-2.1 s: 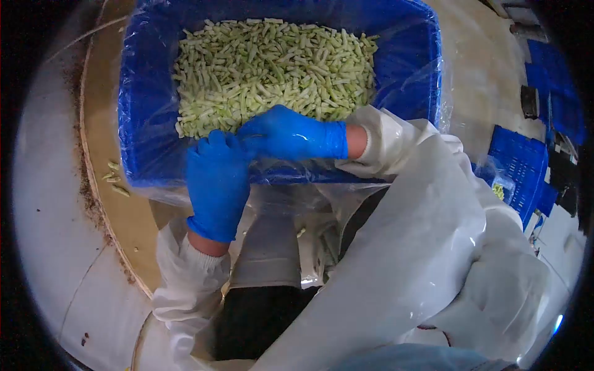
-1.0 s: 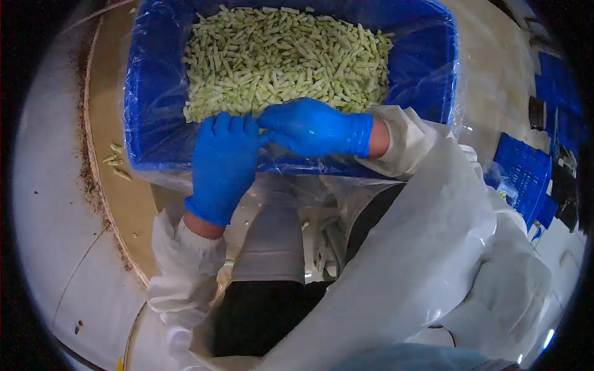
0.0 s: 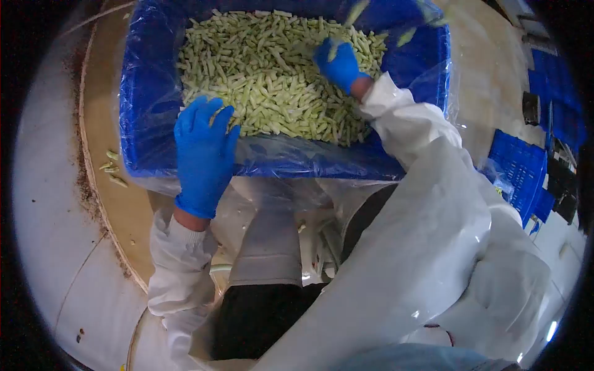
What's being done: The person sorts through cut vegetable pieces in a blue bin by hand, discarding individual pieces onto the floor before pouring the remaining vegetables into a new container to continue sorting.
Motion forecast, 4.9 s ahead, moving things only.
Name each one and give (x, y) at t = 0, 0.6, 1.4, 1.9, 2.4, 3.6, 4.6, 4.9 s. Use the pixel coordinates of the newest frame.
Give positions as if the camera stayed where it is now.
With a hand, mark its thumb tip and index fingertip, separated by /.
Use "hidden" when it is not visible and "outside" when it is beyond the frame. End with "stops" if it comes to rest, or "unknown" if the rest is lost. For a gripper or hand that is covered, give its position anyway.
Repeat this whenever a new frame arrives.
left hand: (233, 131)/(229, 103) (259, 172)/(261, 143) (215, 132)/(208, 116) (214, 134)/(208, 120) (212, 134)/(206, 122) stops
right hand: (314, 61)/(316, 55) (308, 167)/(289, 167) (246, 123)/(218, 94) (336, 129)/(324, 95) (356, 114)/(343, 108) (282, 127)/(261, 117) (244, 88)/(242, 72) (252, 136)/(249, 127)

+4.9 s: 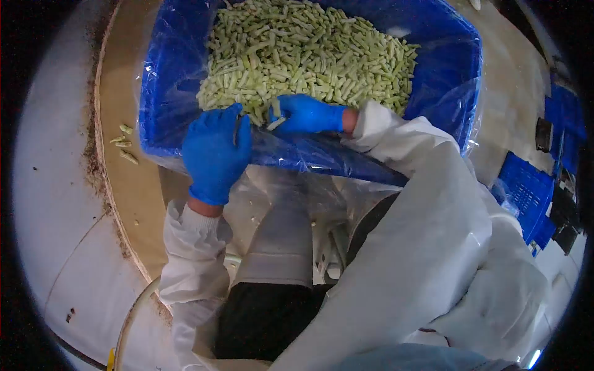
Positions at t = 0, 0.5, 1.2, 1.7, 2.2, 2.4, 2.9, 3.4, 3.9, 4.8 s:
left hand: (244, 121)/(238, 108) (244, 119)/(236, 108) (301, 142)/(297, 113) (251, 119)/(253, 109) (252, 122)/(252, 115) (252, 120)/(251, 114) (250, 120)/(249, 116) (251, 120)/(249, 115) (252, 123)/(251, 117) (255, 125)/(251, 120)
right hand: (278, 127)/(276, 117) (304, 49)/(296, 41) (307, 139)/(302, 138) (304, 47)/(306, 43) (312, 54)/(310, 48) (352, 67)/(347, 66) (497, 160)/(491, 154) (478, 131)/(478, 119) (335, 101)/(324, 74) (271, 123)/(247, 111)

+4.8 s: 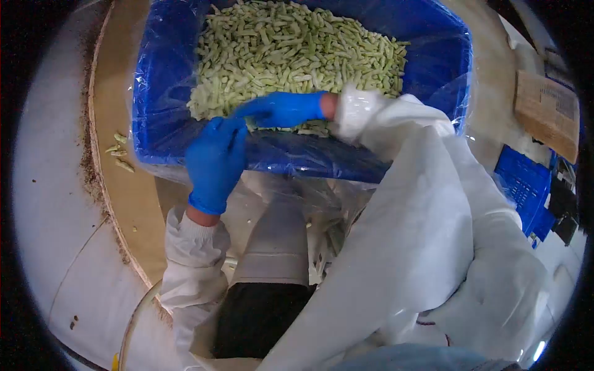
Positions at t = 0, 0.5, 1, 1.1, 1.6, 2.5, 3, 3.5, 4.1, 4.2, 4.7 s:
pale green vegetable piece: hidden hidden hidden hidden hidden (271, 57) (247, 87) (256, 99) (270, 107) (271, 118) (115, 180)
small pale vegetable fragment: hidden hidden hidden hidden hidden hidden hidden hidden hidden (266, 120) (307, 117)
left hand: (244, 131)/(240, 127) (251, 142)/(248, 138) (244, 118)/(250, 101) (240, 114)/(245, 96) (208, 129)/(197, 124) (247, 101)/(245, 78) (244, 98)/(241, 79) (249, 110)/(249, 96) (255, 121)/(253, 111) (251, 132)/(252, 124) (116, 185)/(105, 177)
right hand: (261, 127)/(237, 116) (305, 54)/(311, 47) (301, 127)/(275, 112) (304, 121)/(278, 111) (378, 79)/(377, 72) (276, 62)/(274, 56) (265, 94)/(253, 77) (262, 108)/(257, 97) (262, 122)/(268, 110) (269, 127)/(273, 116) (314, 123)/(308, 115)

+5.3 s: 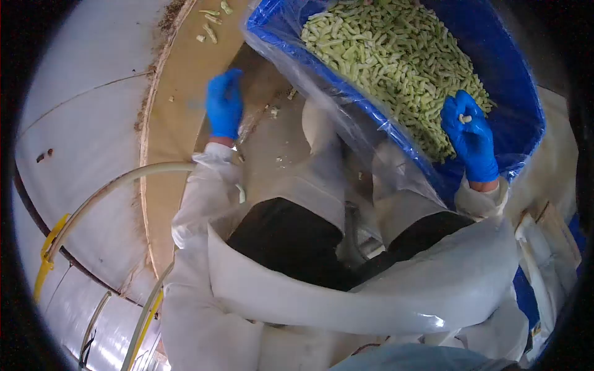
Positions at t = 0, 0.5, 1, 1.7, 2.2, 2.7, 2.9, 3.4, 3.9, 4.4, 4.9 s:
small pale vegetable fragment: (465, 119) (513, 223) hidden hidden hidden hidden hidden hidden hidden hidden hidden
pale green vegetable stick: hidden hidden hidden hidden hidden (448, 68) (429, 74) (424, 107) (433, 81) (431, 87) hidden
left hand: (234, 82)/(235, 73) (269, 136)/(281, 123) (295, 101)/(300, 93) (261, 143)/(267, 129) (253, 127)/(259, 109) (325, 48)/(358, 26) (392, 70)/(422, 59) (415, 97)/(428, 84) (404, 81)/(409, 69) (397, 102)/(410, 95) (369, 75)/(368, 65)
right hand: (465, 121)/(463, 115) (505, 221)/(508, 218) (511, 203)/(513, 200) (401, 64)/(400, 36) (450, 85)/(455, 80) (451, 80)/(446, 82) (436, 90)/(430, 89) (423, 109)/(418, 115) (436, 93)/(428, 85) (424, 92)/(420, 92) (519, 228)/(522, 219)

